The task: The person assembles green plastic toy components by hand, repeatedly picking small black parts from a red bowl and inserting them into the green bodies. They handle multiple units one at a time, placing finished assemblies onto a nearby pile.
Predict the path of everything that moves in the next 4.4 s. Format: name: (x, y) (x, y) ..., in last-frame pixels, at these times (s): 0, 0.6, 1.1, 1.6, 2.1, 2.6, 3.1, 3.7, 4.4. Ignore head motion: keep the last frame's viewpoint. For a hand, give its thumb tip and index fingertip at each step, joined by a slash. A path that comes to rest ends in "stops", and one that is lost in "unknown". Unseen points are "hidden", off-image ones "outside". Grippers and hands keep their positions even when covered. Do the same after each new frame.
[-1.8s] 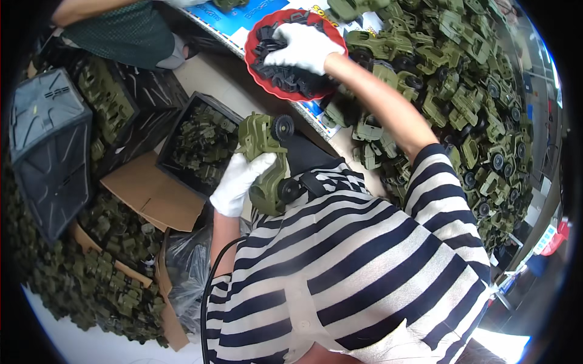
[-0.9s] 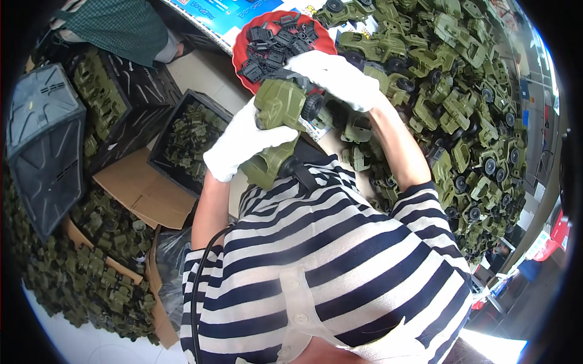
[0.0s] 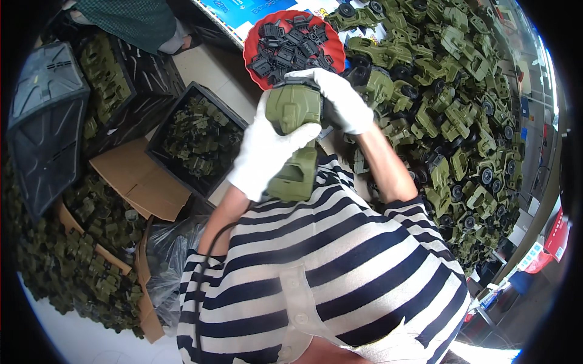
green toy jeep: (293, 139) (291, 162) (211, 133) hidden hidden hidden hidden hidden hidden
green toy jeep: hidden hidden (354, 15) (380, 27) (266, 123) (262, 150) (272, 134) (279, 165) (292, 155)
black plastic grille part: (299, 83) (286, 110) hidden hidden hidden hidden hidden hidden hidden
black plastic grille part: hidden hidden hidden hidden hidden (285, 74) (293, 67) (301, 138) (312, 99)
left hand: (313, 128)/(283, 97) (281, 122)/(276, 104) (179, 122)/(167, 122) (247, 93)/(236, 81) (234, 122)/(266, 132) (260, 146)/(268, 129) (286, 134)/(266, 92) (284, 121)/(304, 116) (305, 138)/(307, 115)
right hand: (316, 77)/(290, 78) (288, 129)/(289, 103) (357, 17)/(359, 7) outside (234, 171)/(232, 167) (285, 83)/(290, 69) (319, 64)/(312, 71) (320, 157)/(291, 126) (331, 102)/(311, 92)

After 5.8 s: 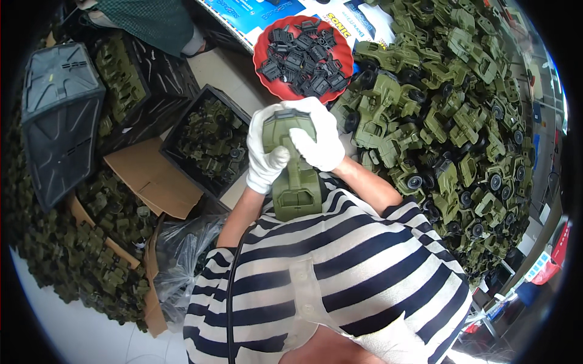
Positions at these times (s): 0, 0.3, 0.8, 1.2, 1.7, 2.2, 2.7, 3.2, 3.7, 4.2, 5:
green toy jeep: (291, 164) (227, 144) (224, 119) hidden hidden hidden hidden hidden hidden hidden hidden
green toy jeep: hidden hidden outside outside (259, 143) (259, 147) (262, 142) (281, 141) (286, 155) (288, 155) (276, 161)
black plastic grille part: hidden hidden hidden hidden hidden (304, 42) (323, 42) (299, 95) (303, 93) (301, 96) (268, 110)
left hand: (286, 153)/(272, 106) (213, 125)/(199, 121) (223, 131)/(216, 128) (254, 92)/(250, 84) (258, 134)/(269, 113) (263, 135)/(262, 113) (267, 131)/(264, 109) (289, 130)/(289, 105) (287, 141)/(299, 116) (300, 143)/(296, 107) (259, 123)/(253, 108)
right hand: (285, 135)/(286, 106) (306, 41)/(315, 38) outside outside (295, 103)/(283, 77) (295, 51)/(300, 51) (317, 37)/(313, 36) (307, 98)/(298, 88) (319, 99)/(300, 87) (318, 102)/(299, 92) (270, 123)/(270, 104)

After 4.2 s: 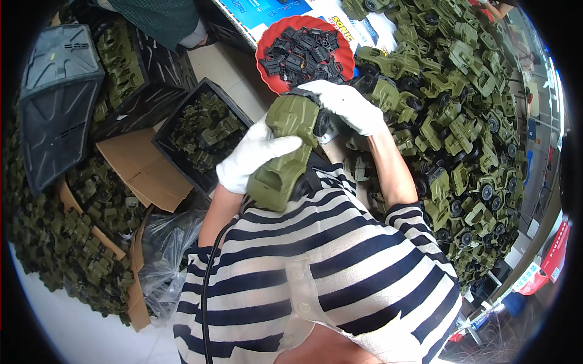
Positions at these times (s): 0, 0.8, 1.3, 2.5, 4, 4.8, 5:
green toy jeep: (285, 151) (272, 157) (213, 112) hidden hidden hidden hidden
green toy jeep: hidden hidden hidden (313, 110) (247, 196) (241, 193) (243, 193)
black plastic grille part: (303, 94) (269, 106) hidden hidden hidden hidden hidden
black plastic grille part: hidden hidden hidden hidden (269, 163) (266, 146) (267, 145)
left hand: (299, 140)/(297, 104) (258, 118)/(253, 102) (212, 90)/(197, 85) (297, 100)/(328, 79) (259, 206)/(273, 159) (243, 194)/(260, 160) (244, 192)/(261, 159)
right hand: (320, 101)/(301, 90) (269, 118)/(271, 100) (291, 68)/(295, 68) (333, 87)/(327, 76) (287, 176)/(257, 147) (279, 158)/(269, 143) (280, 156)/(269, 142)

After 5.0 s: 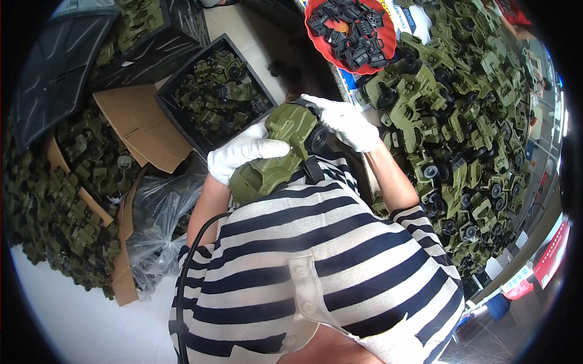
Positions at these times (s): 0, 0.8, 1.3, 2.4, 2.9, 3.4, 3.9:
green toy jeep: (273, 152) (269, 162) (249, 166) hidden hidden hidden hidden
green toy jeep: hidden hidden hidden (381, 19) (299, 82) (318, 92) (335, 106)
black plastic grille part: (305, 104) (279, 115) (247, 119) hidden hidden hidden hidden
black plastic grille part: hidden hidden hidden hidden (370, 32) (384, 31) (379, 55)
left hand: (286, 148)/(300, 116) (256, 147)/(277, 106) (222, 122)/(237, 114) (336, 24)/(320, 4) (307, 70)/(300, 49) (338, 91)/(319, 47) (358, 111)/(345, 60)
right hand: (320, 116)/(305, 101) (275, 163)/(289, 108) (245, 148)/(255, 109) (409, 52)/(397, 34) (361, 38)/(366, 37) (386, 46)/(381, 37) (385, 75)/(377, 59)

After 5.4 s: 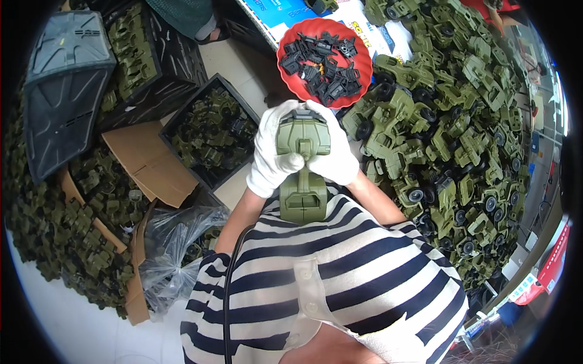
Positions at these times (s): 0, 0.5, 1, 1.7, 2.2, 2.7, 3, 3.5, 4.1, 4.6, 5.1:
green toy jeep: (303, 167) (243, 148) (231, 115) hidden hidden hidden hidden hidden hidden hidden hidden
green toy jeep: hidden hidden outside (277, 55) (279, 130) (300, 134) (304, 140) (311, 151) (313, 139) (315, 148) (315, 156)
black plastic grille part: hidden hidden hidden hidden (343, 65) (361, 61) (343, 92) (348, 84) (333, 90) (352, 82) (337, 95)
left hand: (311, 159)/(291, 105) (224, 117)/(218, 110) (235, 94)/(224, 89) (255, 48)/(248, 41) (279, 116)/(274, 99) (317, 131)/(300, 91) (320, 149)/(314, 94) (321, 165)/(325, 103) (317, 153)/(322, 91) (327, 150)/(323, 92) (336, 149)/(331, 107)
right hand: (306, 141)/(306, 107) (290, 109)/(298, 88) (325, 18)/(351, 3) (298, 88)/(307, 81) (349, 75)/(341, 65) (357, 74)/(356, 66) (355, 104)/(334, 77) (362, 61)/(345, 72) (349, 81)/(319, 78) (357, 96)/(344, 75) (355, 112)/(332, 88)

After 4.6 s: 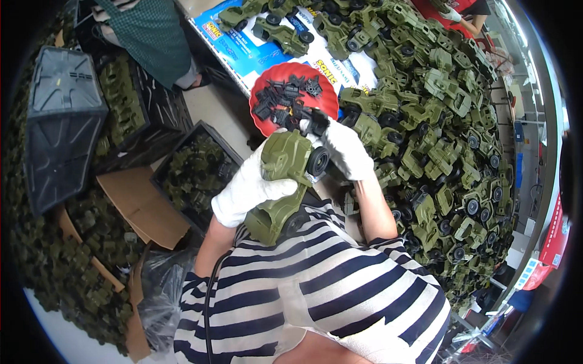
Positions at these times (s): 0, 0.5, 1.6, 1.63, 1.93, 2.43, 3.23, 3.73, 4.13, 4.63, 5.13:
green toy jeep: (283, 187) (287, 193) (281, 205) (279, 205) (220, 205) hidden hidden hidden hidden hidden hidden
green toy jeep: (282, 35) (282, 35) (282, 35) (282, 35) (282, 35) (282, 35) (273, 190) (257, 183) (267, 179) (266, 182) (273, 184)
black plastic grille part: (316, 122) (302, 136) (277, 159) (275, 160) hidden hidden hidden hidden hidden hidden hidden
black plastic grille part: hidden hidden hidden hidden hidden hidden hidden hidden (322, 92) (313, 87) (310, 101)
left hand: (293, 187)/(288, 135) (302, 185)/(298, 148) (283, 180)/(270, 152) (278, 177)/(268, 153) (201, 182)/(191, 179) (229, 140)/(224, 134) (280, 191)/(272, 133) (269, 184)/(262, 147) (279, 180)/(277, 144) (275, 182)/(274, 151) (284, 188)/(285, 149)
right hand: (320, 135)/(310, 115) (318, 150)/(299, 129) (285, 174)/(283, 150) (283, 173)/(280, 151) (279, 154)/(282, 139) (300, 58)/(314, 38) (284, 143)/(285, 132) (313, 81)/(313, 83) (318, 97)/(322, 94) (316, 98)/(314, 89) (317, 110)/(312, 95)

